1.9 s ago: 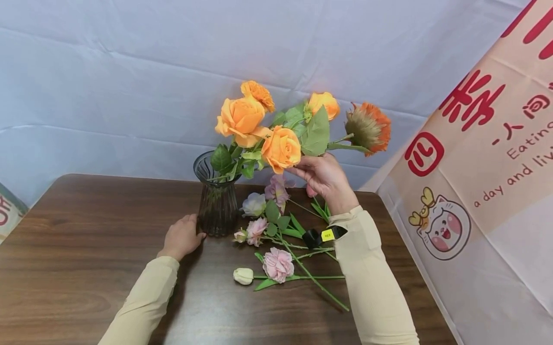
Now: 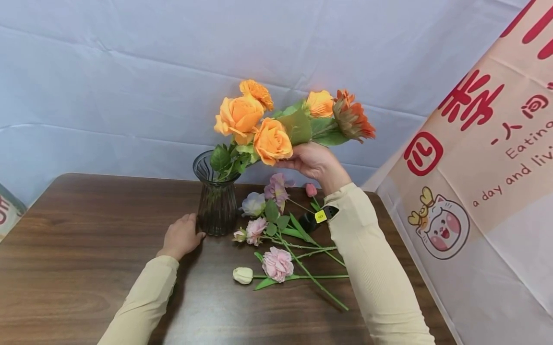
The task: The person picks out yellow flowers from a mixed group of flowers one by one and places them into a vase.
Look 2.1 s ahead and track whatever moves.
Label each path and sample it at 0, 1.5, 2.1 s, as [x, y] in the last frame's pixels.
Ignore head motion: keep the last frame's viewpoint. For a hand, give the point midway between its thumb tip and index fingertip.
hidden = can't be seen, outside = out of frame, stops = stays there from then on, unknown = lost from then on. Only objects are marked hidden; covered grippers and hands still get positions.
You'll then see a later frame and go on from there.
dark orange sunflower: [351, 117] [323, 111] [308, 116]
yellow-orange rose: [272, 142] [254, 142] [243, 139]
right hand: [283, 146] [263, 148] [256, 156]

